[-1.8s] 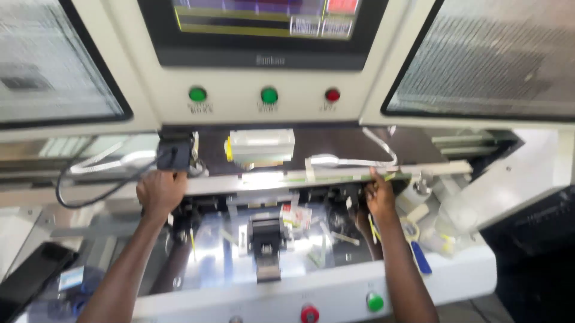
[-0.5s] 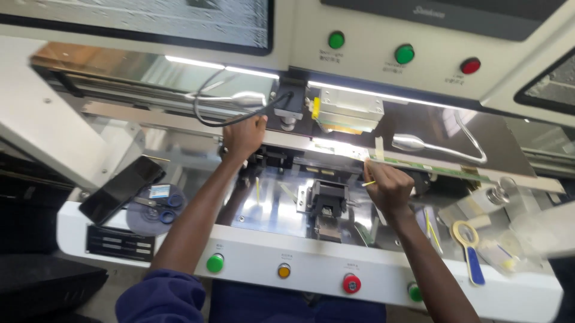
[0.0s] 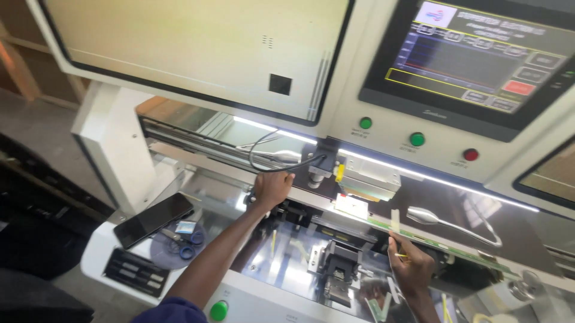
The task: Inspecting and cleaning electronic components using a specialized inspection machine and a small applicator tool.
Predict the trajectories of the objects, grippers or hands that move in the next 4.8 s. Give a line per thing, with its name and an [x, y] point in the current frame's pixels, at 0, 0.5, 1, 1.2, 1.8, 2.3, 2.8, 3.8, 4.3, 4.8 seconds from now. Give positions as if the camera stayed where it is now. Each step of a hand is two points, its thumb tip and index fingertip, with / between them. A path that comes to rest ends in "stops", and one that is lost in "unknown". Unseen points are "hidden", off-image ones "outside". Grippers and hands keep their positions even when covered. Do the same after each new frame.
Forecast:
yellow cotton swab: [401, 256] hidden hidden hidden [451, 295] [418, 285] stops
dark LCD panel with green circuit strip: [422, 205] [434, 201] [427, 203] [422, 205] [426, 206] [429, 204] [421, 199] hidden hidden hidden
right hand: [394, 241]/[393, 233] [491, 258]/[488, 262] [483, 241]/[479, 244] [478, 240]/[476, 245] [440, 283]/[448, 276] [478, 256]/[473, 256] [475, 233]/[470, 233] unknown

